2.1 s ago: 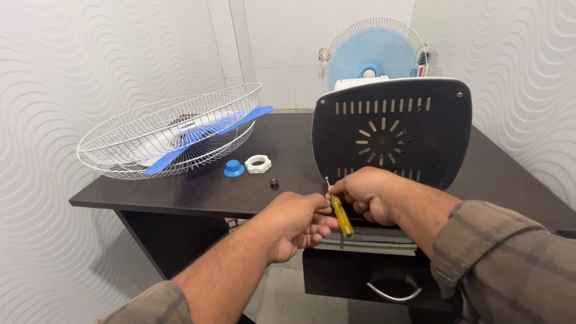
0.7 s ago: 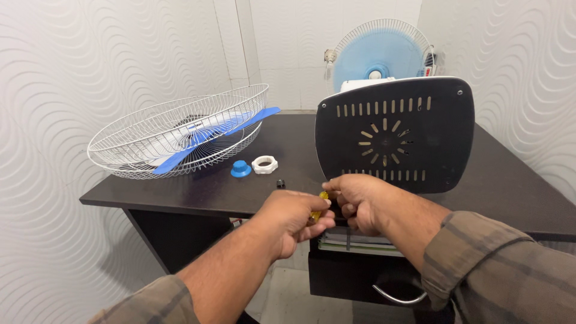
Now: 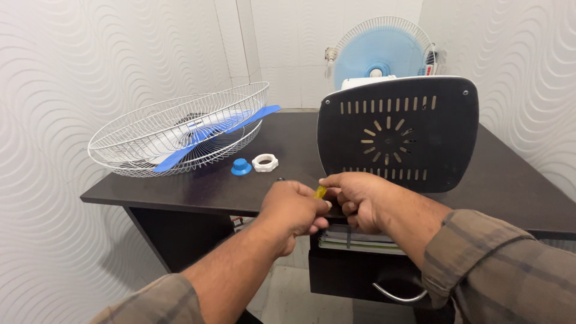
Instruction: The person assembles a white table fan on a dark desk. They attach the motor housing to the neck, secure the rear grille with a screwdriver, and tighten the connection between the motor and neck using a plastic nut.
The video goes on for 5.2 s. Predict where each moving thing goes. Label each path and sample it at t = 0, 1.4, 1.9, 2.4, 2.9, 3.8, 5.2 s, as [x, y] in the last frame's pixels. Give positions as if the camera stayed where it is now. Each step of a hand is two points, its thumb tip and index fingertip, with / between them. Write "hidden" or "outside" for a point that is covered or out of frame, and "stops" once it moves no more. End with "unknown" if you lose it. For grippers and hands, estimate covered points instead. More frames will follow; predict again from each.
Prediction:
yellow-handled screwdriver: [320, 193] [323, 198] [322, 196] [340, 187] [384, 173] [380, 175] [304, 152]
left hand: [325, 205]/[320, 201] [320, 196]/[327, 206] [323, 196]/[326, 204] [334, 199]/[340, 207] [397, 184]/[388, 182] [389, 185]/[383, 190] [328, 180]/[312, 166]
right hand: [324, 180]/[328, 194] [328, 183]/[330, 196] [328, 183]/[330, 194] [353, 178]/[351, 186] [415, 136]/[363, 162] [393, 188]/[386, 194] [442, 182]/[460, 164]

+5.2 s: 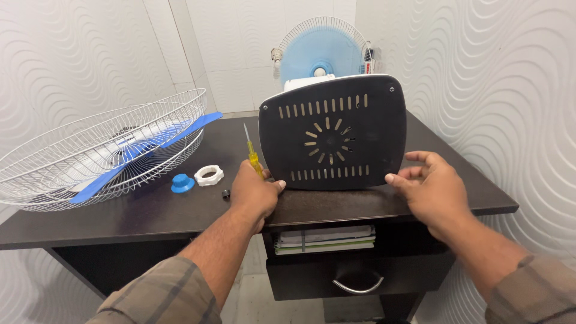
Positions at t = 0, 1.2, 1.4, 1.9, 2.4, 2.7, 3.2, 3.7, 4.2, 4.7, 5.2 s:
yellow-handled screwdriver: [255, 160] [313, 177] [350, 191] [363, 192] [367, 196] [368, 202] [375, 191] [372, 191] [371, 204] [377, 183] [369, 201]
left hand: [282, 185]/[265, 173] [320, 184]/[303, 185] [348, 202]/[344, 205] [359, 205]/[369, 214] [362, 207]/[375, 215] [361, 201]/[381, 208] [373, 200]/[382, 206] [368, 196]/[369, 205] [377, 192]/[380, 202] [377, 195]/[375, 202] [377, 184]/[385, 200]
right hand: [388, 175]/[402, 155] [385, 178]/[379, 159] [386, 178]/[379, 158] [385, 178]/[379, 157] [384, 179]/[377, 158] [385, 180]/[378, 159] [386, 179]/[378, 157] [384, 179]/[378, 160] [384, 178]/[376, 158] [388, 171]/[390, 180] [373, 177]/[373, 186]

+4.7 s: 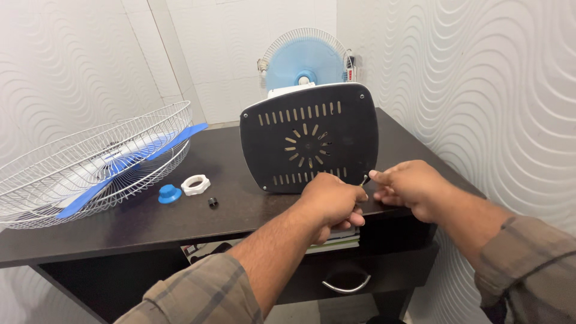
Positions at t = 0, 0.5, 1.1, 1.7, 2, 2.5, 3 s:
yellow-handled screwdriver: [362, 185] [356, 203] [368, 201] [365, 197] [358, 200] [359, 193] [364, 194]
left hand: [362, 197]/[360, 204] [361, 186]/[370, 201] [377, 202]/[377, 212] [359, 175]/[361, 197] [363, 191]/[361, 200] [361, 195]/[357, 200] [373, 201]/[363, 211]
right hand: [373, 172]/[376, 181] [359, 179]/[360, 188] [363, 181]/[361, 191] [360, 178]/[356, 184] [360, 175]/[359, 187] [379, 183]/[372, 192] [368, 177]/[367, 187]

